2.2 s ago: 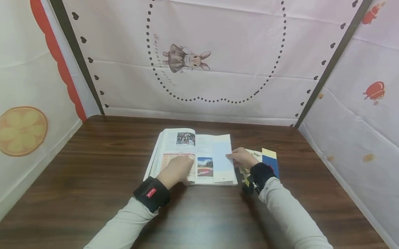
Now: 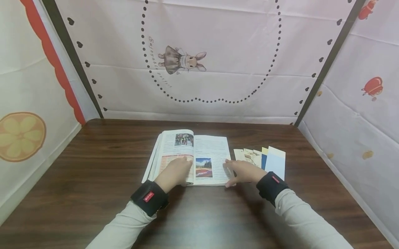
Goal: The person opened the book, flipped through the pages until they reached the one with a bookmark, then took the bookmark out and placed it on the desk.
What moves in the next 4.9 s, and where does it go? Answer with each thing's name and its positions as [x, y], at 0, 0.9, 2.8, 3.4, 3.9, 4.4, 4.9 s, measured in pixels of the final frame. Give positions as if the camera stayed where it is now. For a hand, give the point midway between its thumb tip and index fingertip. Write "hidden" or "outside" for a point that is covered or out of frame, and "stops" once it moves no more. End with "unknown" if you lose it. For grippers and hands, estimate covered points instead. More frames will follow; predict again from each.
left hand: [180, 174] [191, 179] unknown
right hand: [216, 175] [213, 159] [212, 174] [218, 168] [213, 156] [212, 155] [213, 176]

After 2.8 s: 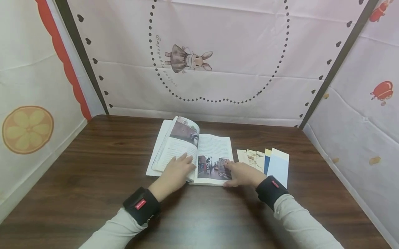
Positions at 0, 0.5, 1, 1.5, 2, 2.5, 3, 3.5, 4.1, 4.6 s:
right hand: [215, 174] [221, 168] [216, 155] [216, 154] [215, 176] [215, 176] [217, 175] [216, 165] [206, 155] [213, 155]

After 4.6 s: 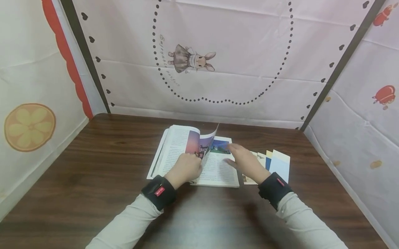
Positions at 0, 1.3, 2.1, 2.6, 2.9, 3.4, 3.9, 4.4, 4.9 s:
left hand: [190, 165] [171, 148] [187, 165] [192, 172] [194, 176] [193, 171] [192, 167] [186, 162] [169, 149]
right hand: [215, 155] [219, 173] [222, 171] [220, 164] [216, 156] [213, 152] [218, 162] [219, 173] [218, 173]

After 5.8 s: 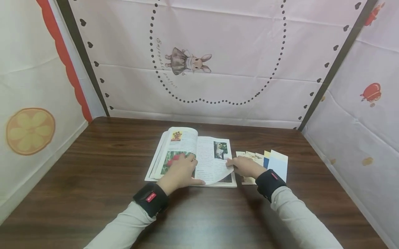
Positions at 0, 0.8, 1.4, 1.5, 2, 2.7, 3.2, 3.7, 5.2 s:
red bookmark with patterned ends: hidden hidden [206, 154] [206, 154] [206, 154] [206, 154] [203, 154] [205, 154] [277, 169]
left hand: [193, 172] [195, 165] [193, 161] [193, 159] [175, 143] [186, 160] [188, 169] stops
right hand: [220, 166] [216, 147] [215, 155] [215, 161] [213, 168] [213, 169] [202, 155] [204, 159] [274, 172]

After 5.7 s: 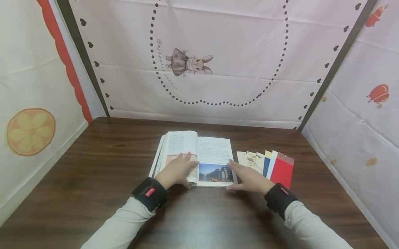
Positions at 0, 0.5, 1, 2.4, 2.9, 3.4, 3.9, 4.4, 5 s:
left hand: [187, 174] [188, 174] [193, 172] [189, 161] [171, 150] [183, 168] [185, 171] [191, 177] [194, 173]
right hand: [220, 175] [216, 176] [221, 170] [215, 175] [215, 174] [216, 173] [220, 170] [217, 155] [215, 147]

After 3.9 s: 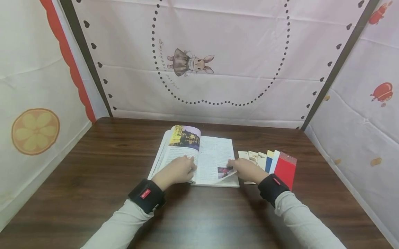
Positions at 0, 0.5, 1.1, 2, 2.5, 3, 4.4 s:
left hand: [187, 170] [192, 176] [195, 173] [173, 144] [181, 162] [185, 165] [192, 174]
right hand: [222, 170] [219, 155] [216, 146] [216, 174] [216, 173] [219, 174] [212, 155]

